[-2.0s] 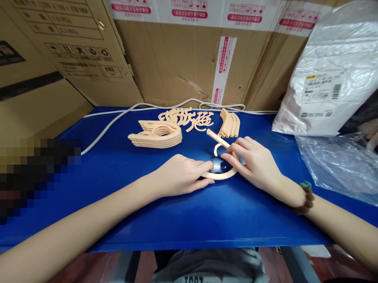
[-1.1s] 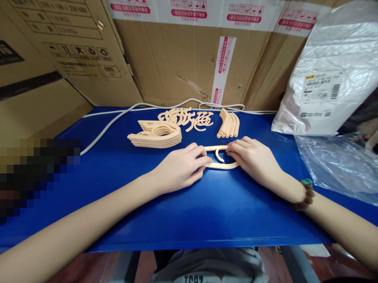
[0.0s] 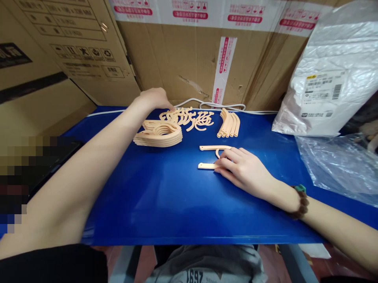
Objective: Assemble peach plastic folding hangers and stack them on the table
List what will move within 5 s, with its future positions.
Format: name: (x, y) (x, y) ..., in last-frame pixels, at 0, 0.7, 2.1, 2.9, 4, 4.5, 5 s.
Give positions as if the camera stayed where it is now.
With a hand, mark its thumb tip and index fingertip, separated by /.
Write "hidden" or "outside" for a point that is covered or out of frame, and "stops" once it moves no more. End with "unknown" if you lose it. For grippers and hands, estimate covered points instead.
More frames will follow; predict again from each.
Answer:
peach plastic folding hanger body: (221, 156) (227, 152) (229, 152) (230, 150) (229, 153) stops
small peach plastic hanger clip: hidden (176, 109) (196, 160) (199, 165) hidden hidden hidden
left hand: (177, 111)/(167, 107) (176, 110)/(173, 109) (199, 162)/(197, 162) (207, 174)/(197, 173) (203, 169)/(192, 168) (202, 168)/(191, 170) (202, 170)/(191, 172)

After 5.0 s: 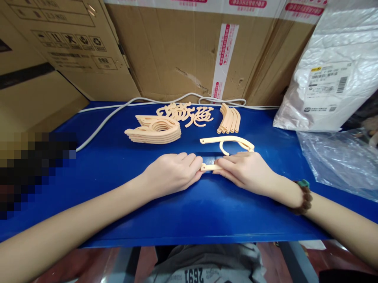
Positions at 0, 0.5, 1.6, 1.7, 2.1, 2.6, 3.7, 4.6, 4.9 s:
peach plastic folding hanger body: (227, 151) (228, 149) (228, 151) (227, 150) (221, 152) (222, 158) (225, 161) (226, 165) (227, 166)
small peach plastic hanger clip: hidden (198, 167) (196, 169) (195, 169) (190, 167) (191, 177) (201, 153) (206, 165) (207, 169)
left hand: (203, 168)/(191, 170) (203, 168)/(191, 169) (203, 168)/(191, 170) (201, 167)/(191, 169) (198, 164)/(189, 165) (198, 176)/(189, 177) (188, 162)/(196, 170) (193, 165)/(198, 176) (203, 176)/(198, 179)
right hand: (215, 170)/(222, 169) (215, 169)/(222, 168) (217, 171)/(218, 166) (217, 170)/(216, 163) (230, 154)/(229, 152) (227, 155)/(222, 153) (234, 151)/(230, 148) (231, 152)/(231, 150) (229, 153)/(231, 151)

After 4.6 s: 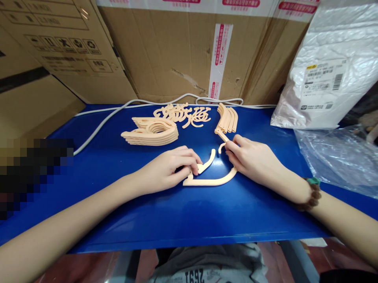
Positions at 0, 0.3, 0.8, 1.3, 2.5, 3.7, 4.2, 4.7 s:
peach plastic folding hanger body: (224, 165) (224, 166) (225, 165) (222, 165) (200, 177) (192, 164) stops
small peach plastic hanger clip: (204, 166) (205, 170) (207, 173) (197, 174) (201, 160) (199, 152) stops
left hand: (191, 166)/(196, 177) (200, 177)/(196, 180) (200, 185)/(196, 182) (195, 180)/(205, 176) (199, 170)/(200, 158) (191, 155)/(195, 153) (191, 154)/(196, 153) (196, 159)/(199, 155)
right hand: (229, 152)/(229, 150) (227, 153)/(229, 151) (226, 153)/(227, 151) (224, 156)/(225, 153) (214, 180)/(209, 176) (217, 151)/(218, 149) (189, 114)/(194, 113) (181, 115)/(183, 110)

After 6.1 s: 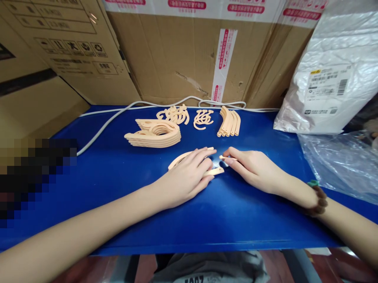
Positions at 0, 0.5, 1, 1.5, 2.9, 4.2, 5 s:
peach plastic folding hanger body: (201, 164) (204, 161) (204, 162) (204, 163) (205, 164) (206, 167) (207, 170)
small peach plastic hanger clip: (226, 159) (224, 161) (224, 161) (227, 164) (228, 166) (232, 174) (234, 178)
left hand: (213, 176)/(211, 173) (212, 171)/(211, 170) (211, 169)/(210, 169) (213, 173)/(212, 170) (213, 174)/(210, 172) (213, 178)/(212, 176) (214, 182)/(210, 181)
right hand: (226, 160)/(226, 164) (225, 163)/(231, 173) (225, 161)/(226, 172) (222, 171)/(222, 175) (222, 171)/(221, 172) (223, 176)/(223, 166) (223, 181)/(223, 172)

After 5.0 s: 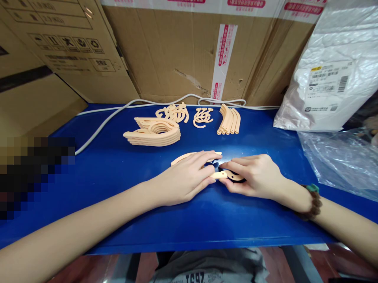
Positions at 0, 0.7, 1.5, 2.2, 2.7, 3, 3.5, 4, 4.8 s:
peach plastic folding hanger body: (207, 168) (203, 179) (203, 178) (206, 170) (209, 171) (209, 171) (211, 172) (217, 170) (215, 158)
small peach plastic hanger clip: hidden (208, 146) (202, 141) (205, 147) (203, 156) (203, 156) (204, 157) (204, 161) (202, 152)
small peach plastic hanger clip: (234, 176) (241, 197) (226, 183) (222, 168) (220, 159) (220, 159) (217, 160) (204, 174) (202, 165)
left hand: (214, 180)/(210, 179) (208, 168)/(214, 152) (209, 163)/(211, 153) (210, 168)/(212, 156) (196, 157)/(210, 153) (196, 156)/(209, 152) (193, 161)/(210, 151) (213, 185)/(215, 147) (213, 176)/(213, 141)
right hand: (224, 179)/(223, 170) (230, 230)/(216, 183) (220, 217)/(219, 177) (225, 182)/(213, 179) (229, 162)/(224, 162) (230, 163)/(221, 158) (224, 165)/(218, 156) (221, 197)/(206, 159) (229, 155)/(224, 144)

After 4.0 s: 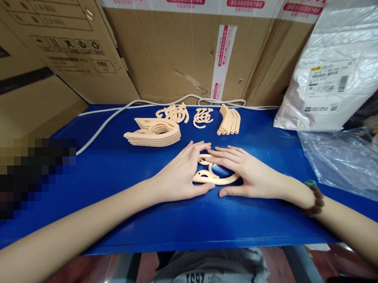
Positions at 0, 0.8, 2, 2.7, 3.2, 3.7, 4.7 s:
peach plastic folding hanger body: (217, 171) (215, 158) (217, 159) (157, 112) (157, 125) stops
small peach plastic hanger clip: (204, 161) (202, 153) (204, 153) (141, 107) (144, 119) stops
small peach plastic hanger clip: (204, 175) (202, 165) (202, 166) (140, 118) (141, 128) stops
left hand: (214, 185)/(215, 147) (213, 176)/(213, 141) (212, 175)/(214, 143) (150, 123)/(150, 97) (153, 132)/(154, 113) stops
right hand: (221, 197)/(206, 160) (229, 155)/(224, 144) (227, 156)/(239, 164) (225, 169)/(217, 159) stops

